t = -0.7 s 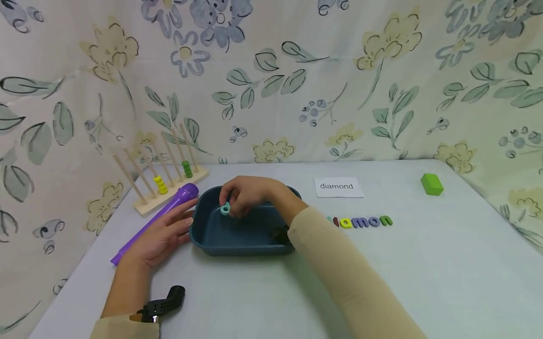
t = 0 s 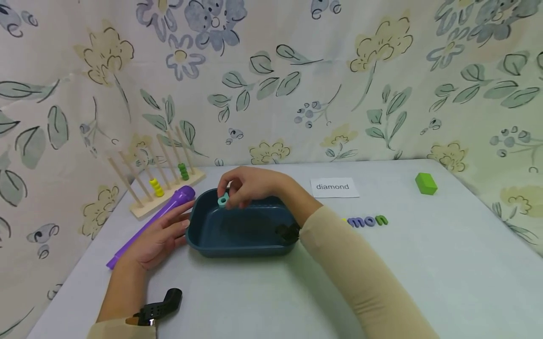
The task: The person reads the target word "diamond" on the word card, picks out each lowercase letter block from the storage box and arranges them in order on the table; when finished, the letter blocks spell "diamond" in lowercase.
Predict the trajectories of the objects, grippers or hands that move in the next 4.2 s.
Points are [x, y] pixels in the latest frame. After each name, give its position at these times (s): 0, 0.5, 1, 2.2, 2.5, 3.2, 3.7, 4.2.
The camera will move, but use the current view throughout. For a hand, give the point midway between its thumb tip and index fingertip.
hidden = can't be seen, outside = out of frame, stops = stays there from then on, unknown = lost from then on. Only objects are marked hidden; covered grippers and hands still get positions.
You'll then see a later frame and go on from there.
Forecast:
teal lowercase letter d block: [223, 200] [239, 192] [261, 186] [328, 187] [344, 192] [381, 203] [394, 211] [396, 218]
right hand: [222, 204] [238, 195] [260, 188] [328, 190] [344, 196] [383, 206] [396, 213] [396, 221]

